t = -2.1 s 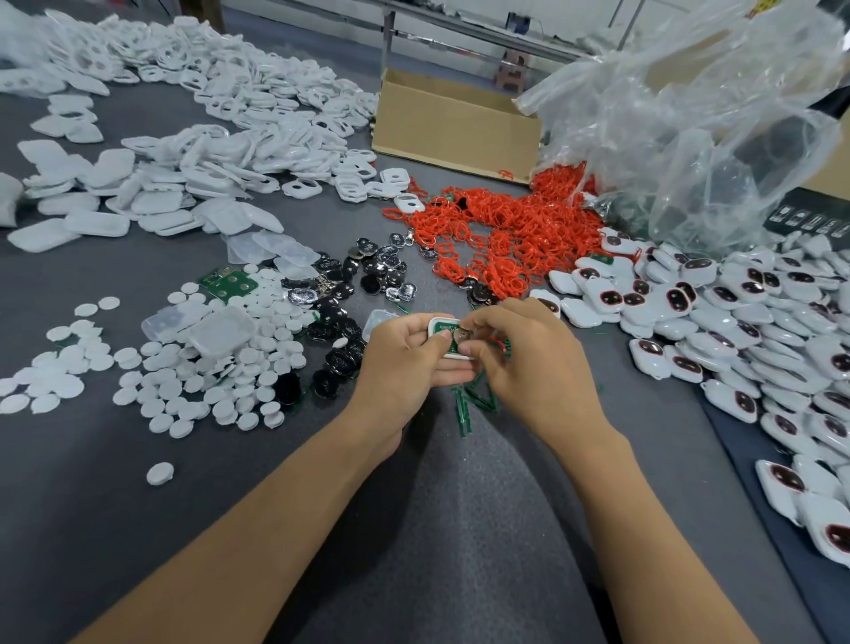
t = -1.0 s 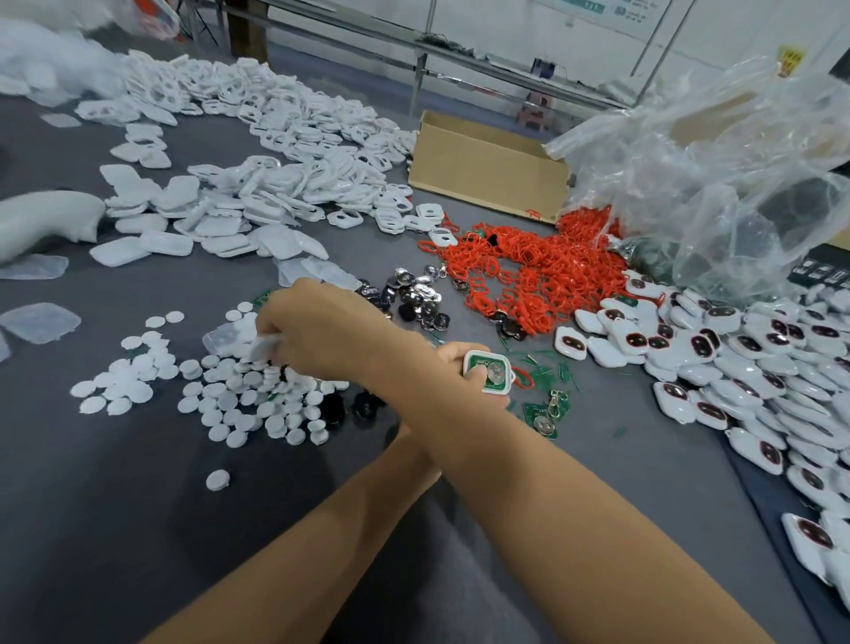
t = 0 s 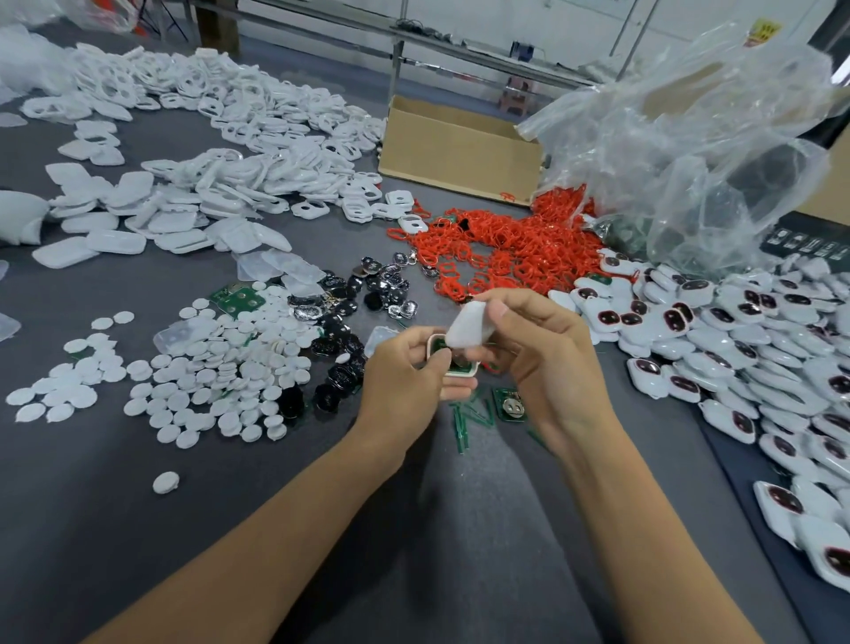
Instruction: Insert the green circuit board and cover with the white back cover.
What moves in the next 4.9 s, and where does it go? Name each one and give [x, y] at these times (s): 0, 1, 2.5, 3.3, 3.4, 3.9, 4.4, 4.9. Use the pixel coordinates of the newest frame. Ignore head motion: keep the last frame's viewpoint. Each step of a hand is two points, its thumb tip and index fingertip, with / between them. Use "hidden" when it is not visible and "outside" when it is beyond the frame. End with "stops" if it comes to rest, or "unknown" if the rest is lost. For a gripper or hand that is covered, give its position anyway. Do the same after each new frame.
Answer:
white back cover: [469, 325] [467, 350] [504, 332] [476, 340] [468, 347] [507, 366] stops
left hand: [442, 350]/[454, 337] [447, 355]/[459, 339] [469, 359]/[458, 340] [428, 318]/[462, 338] [425, 316]/[469, 339] [437, 349]/[462, 338] [453, 359]/[468, 339] [455, 365]/[469, 341]
right hand: [481, 310]/[473, 309] [470, 358]/[466, 329] [485, 348]/[497, 315] [463, 363]/[470, 320] [455, 369]/[460, 326] [491, 377]/[497, 352] [462, 360]/[464, 347] [468, 360]/[468, 350]

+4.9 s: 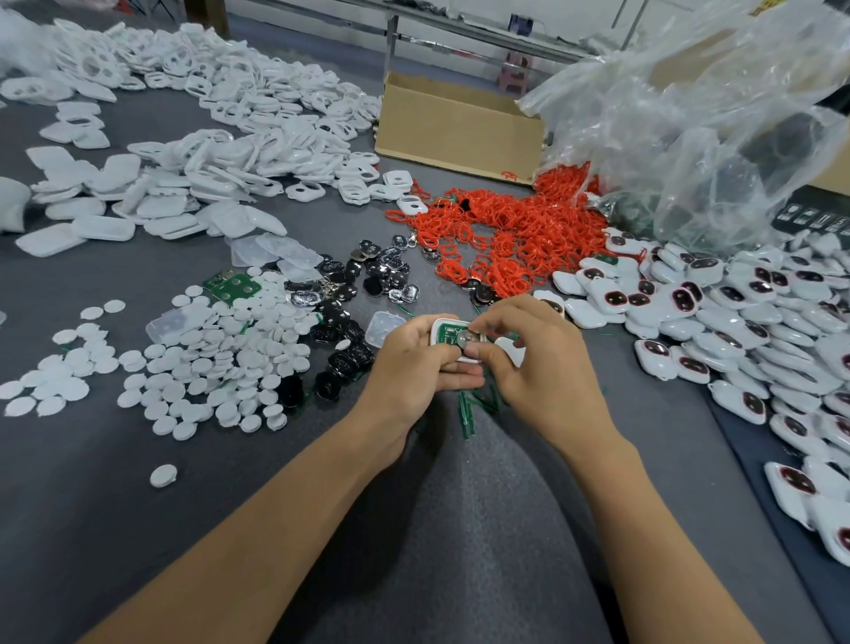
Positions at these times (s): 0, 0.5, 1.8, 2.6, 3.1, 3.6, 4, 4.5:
white casing with red-rimmed black lens: [453, 339] [452, 339] [452, 338] [457, 349] [451, 351] [463, 348] [441, 316] [466, 334]
white back cover: [510, 351] [507, 351] [490, 316] [459, 345] [452, 348] [463, 346] hidden hidden
left hand: [459, 349]/[473, 324] [457, 347]/[476, 330] [442, 348]/[465, 327] [442, 325]/[469, 334] [431, 327]/[454, 328] [450, 331]/[476, 326] [444, 323]/[446, 293] [465, 334]/[478, 304]
right hand: [472, 344]/[473, 334] [473, 344]/[470, 334] [491, 327]/[488, 292] [449, 360]/[442, 324] [438, 361]/[435, 320] [468, 338]/[472, 334] [448, 342]/[451, 331] [463, 352]/[463, 309]

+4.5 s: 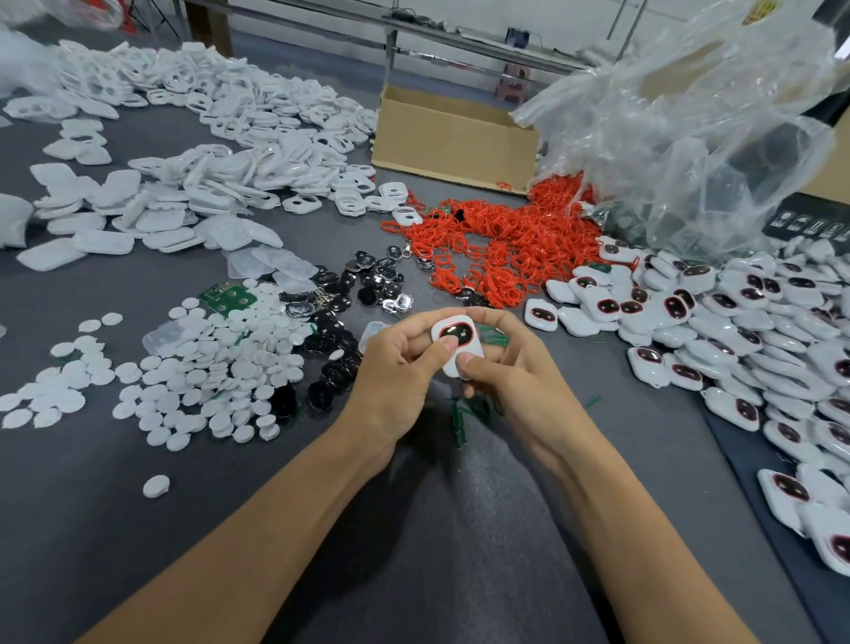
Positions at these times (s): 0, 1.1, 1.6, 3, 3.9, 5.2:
white casing with red-rimmed black lens: [457, 343] [456, 335] [421, 358] [420, 356] [446, 346] [456, 346]
left hand: [455, 343]/[468, 314] [420, 312]/[435, 313] [360, 283]/[406, 295] [375, 289]/[417, 302] [433, 336]/[444, 309] [445, 336]/[454, 312]
right hand: [454, 361]/[453, 319] [442, 351]/[454, 300] [416, 380]/[410, 327] [403, 378]/[413, 316] [440, 363]/[431, 339] [450, 361]/[439, 340]

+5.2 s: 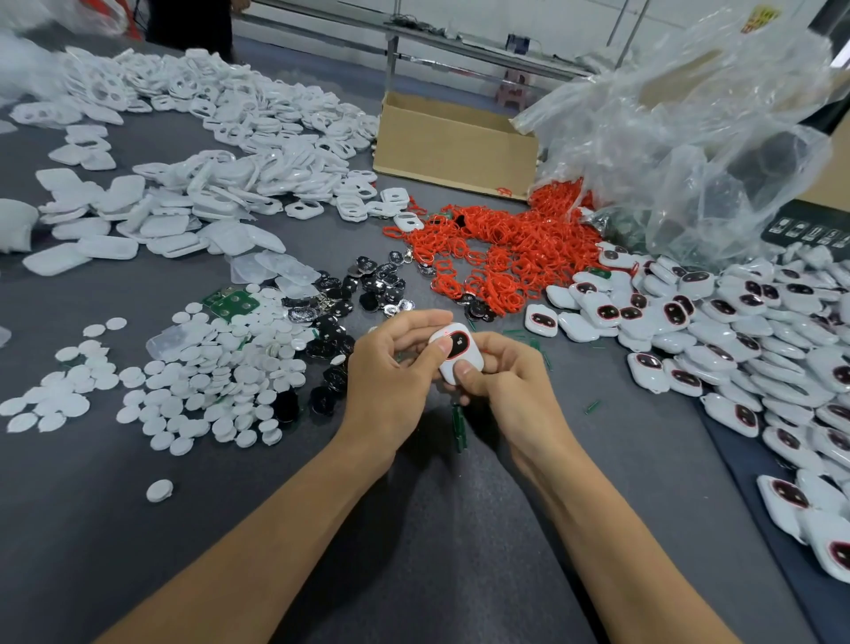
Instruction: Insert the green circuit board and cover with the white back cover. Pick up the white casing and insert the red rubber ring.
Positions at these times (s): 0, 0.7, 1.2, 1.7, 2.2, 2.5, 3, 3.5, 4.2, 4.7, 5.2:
white casing with red-rimmed black lens: [457, 352] [455, 350] [451, 347] [452, 348] [452, 350] [453, 354] [452, 351] [452, 354] [476, 342] hidden hidden
left hand: [446, 342]/[456, 318] [445, 341]/[457, 317] [442, 337]/[453, 313] [438, 335]/[448, 313] [414, 326]/[435, 306] [415, 326]/[433, 303] [414, 322]/[432, 301] [415, 322]/[433, 303] [412, 321]/[432, 305] [412, 318]/[431, 304] [434, 335]/[449, 316]
right hand: [451, 366]/[440, 345] [449, 367]/[435, 346] [445, 363]/[433, 341] [444, 364]/[437, 346] [445, 368]/[436, 339] [445, 372]/[437, 345] [444, 367]/[438, 343] [445, 370]/[435, 344] [468, 356]/[465, 334] [712, 326]/[698, 320] [423, 232]/[417, 216]

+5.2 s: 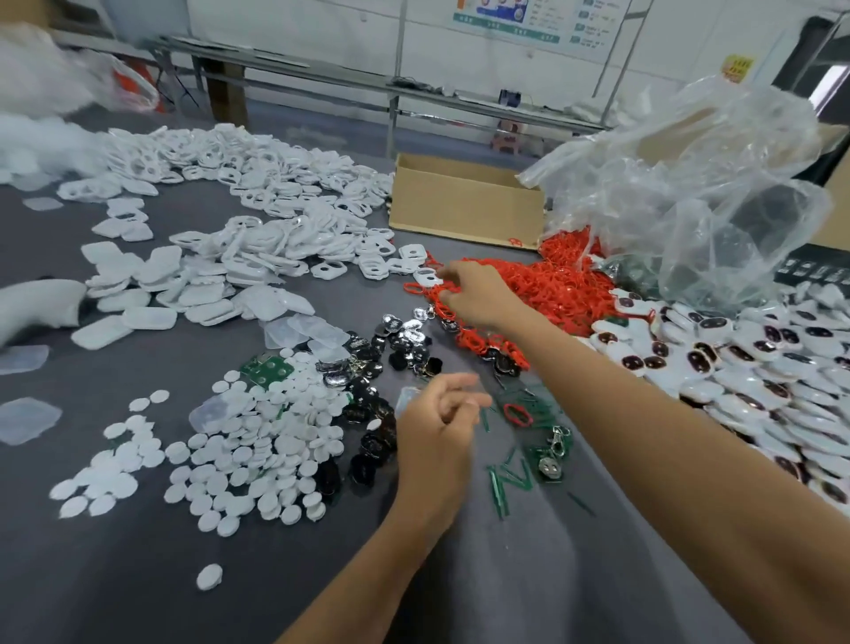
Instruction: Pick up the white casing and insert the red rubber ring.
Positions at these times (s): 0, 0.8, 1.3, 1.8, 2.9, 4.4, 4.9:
white casing with oval opening: [428, 277] [438, 283] [433, 386] [442, 393] [460, 415] [466, 417] [490, 418]
red rubber ring: hidden hidden hidden [544, 329] [516, 411] [513, 402] [491, 405]
left hand: [468, 399]/[481, 379] [456, 380]/[462, 368] [452, 387]/[456, 375] [456, 390]/[465, 360] [492, 389]/[498, 387] [482, 402]/[499, 391] [494, 427]/[505, 389]
right hand: [446, 291]/[439, 275] [438, 283]/[444, 292] [485, 343]/[477, 356] [548, 336]/[540, 327] [517, 404]/[519, 391] [516, 401]/[511, 379] [506, 410]/[492, 391]

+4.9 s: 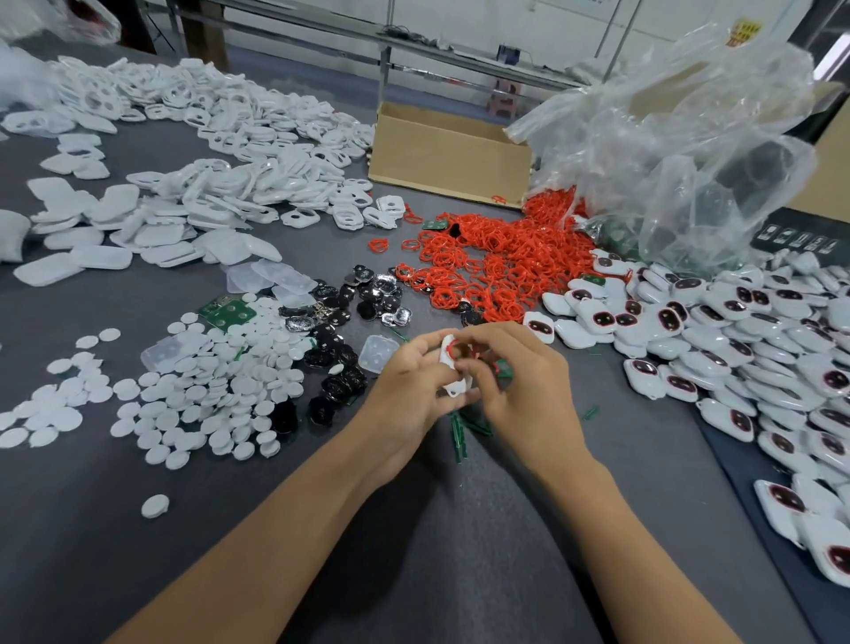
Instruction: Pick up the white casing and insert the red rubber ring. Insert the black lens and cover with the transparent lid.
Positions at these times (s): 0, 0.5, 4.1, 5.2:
black lens: hidden hidden [392, 276] [450, 355]
left hand: [457, 374]/[471, 338] [447, 346]/[476, 338] [437, 355]/[447, 354] [441, 341]/[463, 347]
right hand: [470, 357]/[456, 338] [459, 365]/[450, 339] [410, 273]/[391, 271] [450, 345]/[451, 336]

